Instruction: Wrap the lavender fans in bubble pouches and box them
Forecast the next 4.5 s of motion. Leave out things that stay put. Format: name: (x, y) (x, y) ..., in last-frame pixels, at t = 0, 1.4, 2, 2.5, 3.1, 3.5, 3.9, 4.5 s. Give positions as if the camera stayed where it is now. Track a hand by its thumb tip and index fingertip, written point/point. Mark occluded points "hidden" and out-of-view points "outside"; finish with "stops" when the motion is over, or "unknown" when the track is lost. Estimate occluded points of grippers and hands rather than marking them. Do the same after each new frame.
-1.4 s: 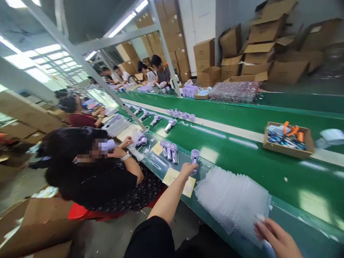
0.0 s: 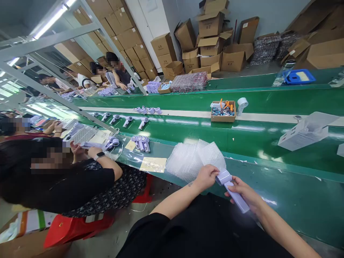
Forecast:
lavender handheld fan: (232, 191) (234, 186) (255, 192) (247, 195) (264, 185) (275, 189) (254, 162) (260, 163)
clear bubble pouch: (212, 158) (247, 156) (256, 168) (239, 180) (262, 192) (274, 189) (251, 163) (256, 163)
flat white carton: hidden outside outside outside outside outside outside (252, 161)
left hand: (216, 173)/(218, 173) (217, 171)/(220, 164) (244, 177)/(246, 170) (244, 184)/(242, 174) (262, 186)/(264, 174) (274, 185)/(268, 184) (247, 158)/(243, 157) (254, 156)/(247, 155)
right hand: (227, 186)/(228, 178) (232, 180)/(238, 177) (255, 187)/(249, 183) unknown

